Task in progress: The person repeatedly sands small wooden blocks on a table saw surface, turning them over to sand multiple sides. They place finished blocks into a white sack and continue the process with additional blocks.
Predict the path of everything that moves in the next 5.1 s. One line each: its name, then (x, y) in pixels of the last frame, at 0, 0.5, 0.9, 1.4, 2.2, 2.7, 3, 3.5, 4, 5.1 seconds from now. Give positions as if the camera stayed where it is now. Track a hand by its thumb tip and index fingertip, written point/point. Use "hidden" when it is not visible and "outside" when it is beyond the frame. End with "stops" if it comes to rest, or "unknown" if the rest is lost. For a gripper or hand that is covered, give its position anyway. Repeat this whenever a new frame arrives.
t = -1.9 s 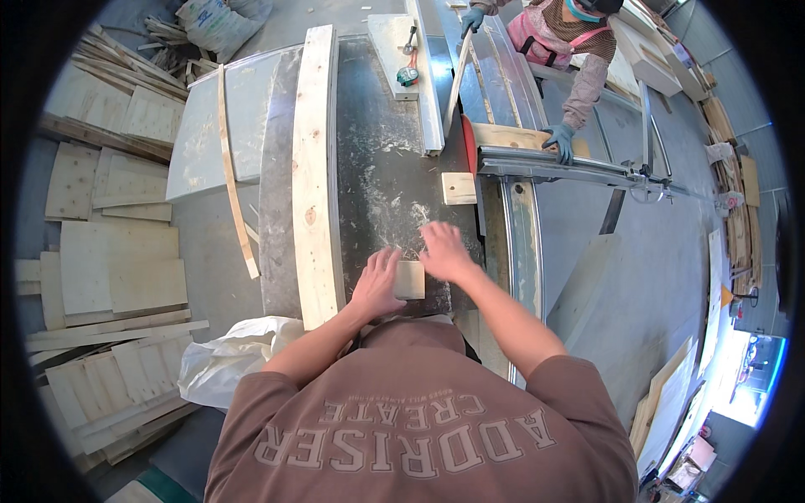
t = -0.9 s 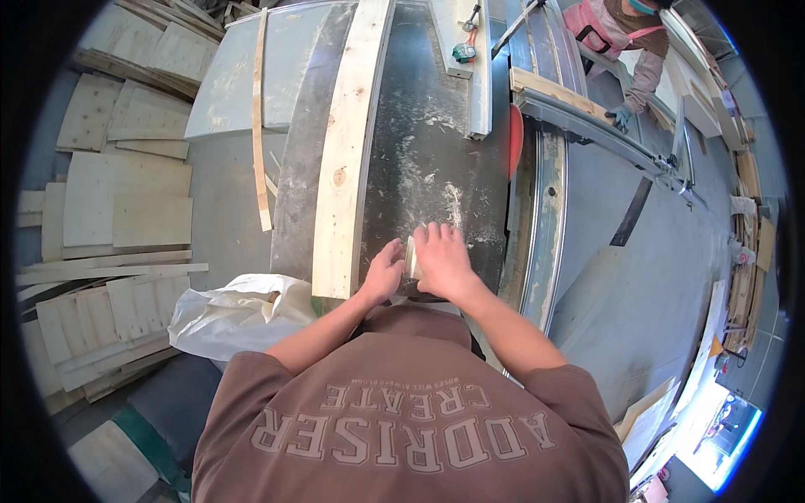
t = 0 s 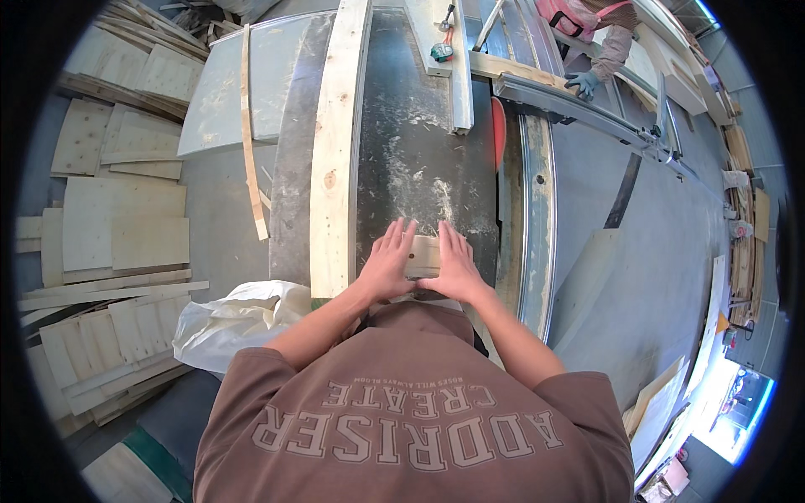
small square wooden block: hidden hidden hidden hidden hidden hidden (484, 166) (483, 172) (474, 184) (421, 265)
left hand: (411, 275)/(409, 221) (406, 264)/(417, 236) (407, 268)/(417, 236) (407, 271)/(417, 236) (408, 272)/(417, 235) (408, 272)/(417, 234) (407, 272)/(417, 234) (405, 247)/(397, 200) (363, 252)/(364, 216) (408, 231)/(419, 255)
right hand: (423, 277)/(445, 224) (435, 274)/(433, 241) (431, 276)/(431, 241) (431, 277)/(430, 240) (431, 277)/(430, 239) (431, 276)/(431, 239) (431, 277)/(430, 240) (465, 200)/(466, 181) (471, 190)/(468, 162) (414, 233)/(416, 249)

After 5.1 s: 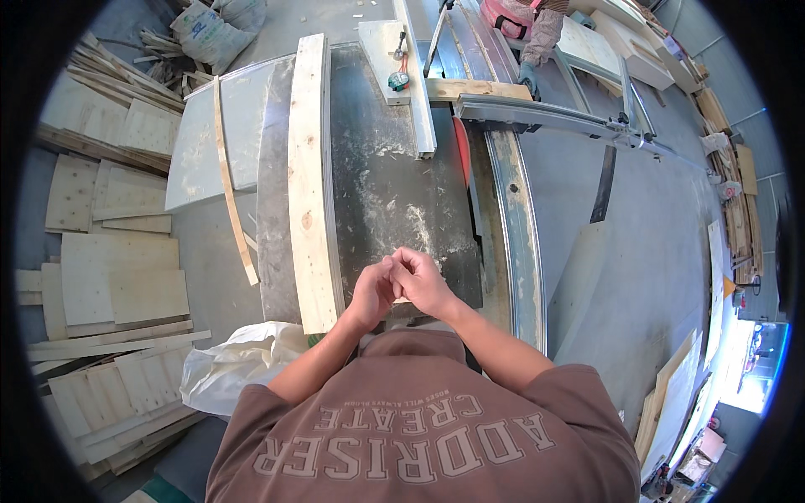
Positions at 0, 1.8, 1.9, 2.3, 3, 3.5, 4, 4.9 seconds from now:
small square wooden block: hidden hidden hidden hidden (449, 153) (449, 153) (450, 206) (404, 278)
left hand: (383, 259)/(397, 280) (399, 302)/(398, 288) (400, 302)/(398, 287) (394, 307)/(387, 254) (390, 299)/(392, 263) (400, 301)/(380, 248) (391, 298)/(363, 255) (397, 286)/(374, 263)
right hand: (387, 260)/(393, 274) (416, 265)/(405, 271) (417, 265)/(405, 271) (410, 304)/(417, 250) (417, 298)/(413, 265) (432, 236)/(431, 211) (452, 208)/(445, 190) (399, 288)/(427, 250)

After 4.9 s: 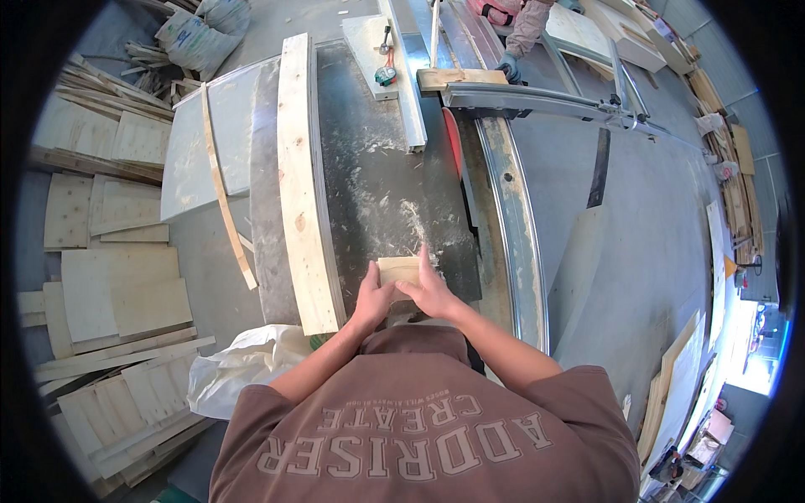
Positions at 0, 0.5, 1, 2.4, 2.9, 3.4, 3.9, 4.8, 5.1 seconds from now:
small square wooden block: hidden hidden hidden hidden hidden (441, 168) (444, 198) (406, 239) (391, 277)
left hand: (393, 283)/(369, 261) (391, 301)/(383, 248) (389, 301)/(388, 260) (388, 264)/(390, 263) (388, 264)/(390, 264) (390, 264)/(390, 264) (377, 267)/(357, 260) (367, 272)/(363, 264) (383, 269)/(379, 258)
right hand: (395, 285)/(422, 245) (412, 297)/(407, 247) (417, 294)/(407, 259) (405, 250)/(414, 253) (405, 249)/(415, 253) (403, 249)/(413, 253) (442, 220)/(434, 198) (420, 264)/(417, 221) (397, 299)/(386, 245)

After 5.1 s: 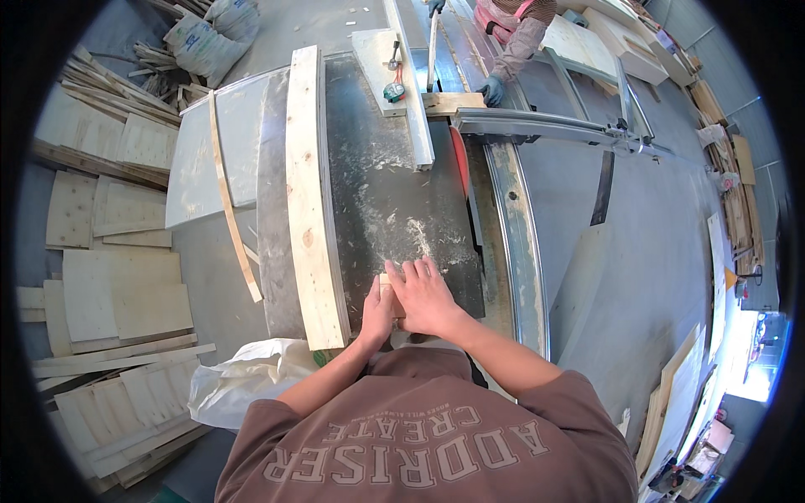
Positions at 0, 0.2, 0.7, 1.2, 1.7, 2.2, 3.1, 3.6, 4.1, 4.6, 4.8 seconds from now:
small square wooden block: hidden hidden hidden hidden hidden hidden hidden (452, 196) (450, 201) (429, 207) (401, 264)
left hand: (390, 286)/(385, 275) (391, 289)/(381, 278) (393, 292)/(373, 272) (400, 292)/(383, 264) (398, 288)/(379, 273) (399, 289)/(380, 273) (397, 289)/(380, 271) (399, 289)/(382, 272) (388, 292)/(364, 273) (374, 296)/(355, 280) (378, 294)/(366, 278)
right hand: (404, 316)/(394, 263) (410, 312)/(406, 260) (404, 310)/(415, 266) (417, 271)/(420, 265) (415, 274)/(417, 271) (415, 275)/(418, 272) (414, 274)/(418, 270) (415, 275)/(417, 273) (442, 226)/(435, 202) (440, 229)/(432, 192) (427, 288)/(408, 237)

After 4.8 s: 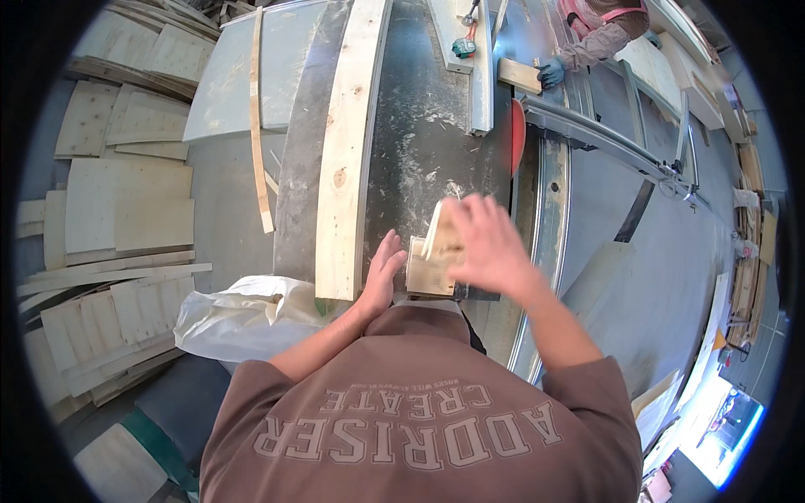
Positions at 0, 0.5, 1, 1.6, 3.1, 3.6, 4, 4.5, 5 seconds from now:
small square wooden block: (445, 234) (440, 261) (429, 270) (426, 279) (204, 327) (247, 345) hidden hidden hidden
white woven sack: (248, 319) (248, 319) (248, 319) (248, 319) (232, 333) (253, 334) (247, 315) (259, 313) (259, 313)
left hand: (402, 253)/(391, 232) (429, 249)/(430, 240) (415, 256)/(398, 237) (435, 272)/(431, 247) (276, 341)/(277, 339) (297, 378)/(297, 377) (289, 368)/(279, 365) (287, 278)/(284, 274) (412, 274)/(406, 270)
right hand: (457, 262)/(453, 204) (442, 255)/(436, 246) (442, 255)/(435, 247) (451, 264)/(438, 250) (232, 304)/(229, 299) (276, 358)/(258, 316) (298, 313)/(298, 295) (391, 295)/(402, 287) (444, 288)/(453, 283)

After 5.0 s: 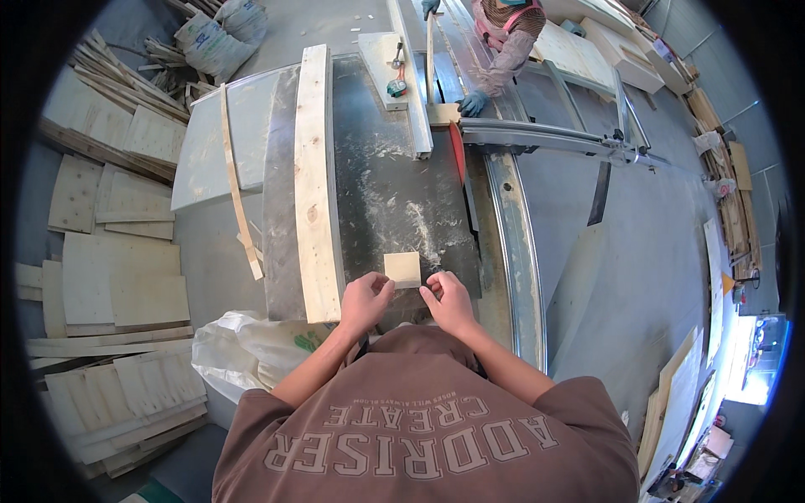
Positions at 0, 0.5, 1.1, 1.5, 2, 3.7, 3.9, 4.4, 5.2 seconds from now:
small square wooden block: (402, 269) (397, 270) (397, 270) (398, 271) (399, 270) (400, 276) (400, 276) (409, 280) (216, 319)
small square wooden block: hidden hidden hidden hidden hidden (433, 203) (403, 255) (408, 267) (233, 340)
left hand: (390, 284)/(385, 283) (395, 283)/(376, 268) (403, 285)/(386, 272) (402, 284)/(387, 272) (402, 284)/(386, 272) (390, 301)/(361, 289) (385, 293)/(363, 286) (406, 271)/(397, 268) (248, 380)/(248, 390)
right hand: (422, 290)/(430, 285) (429, 285)/(436, 280) (432, 285)/(439, 280) (430, 284)/(438, 279) (429, 284)/(436, 279) (439, 217)/(430, 186) (414, 268)/(400, 229) (406, 261)/(406, 264) (230, 351)/(232, 303)

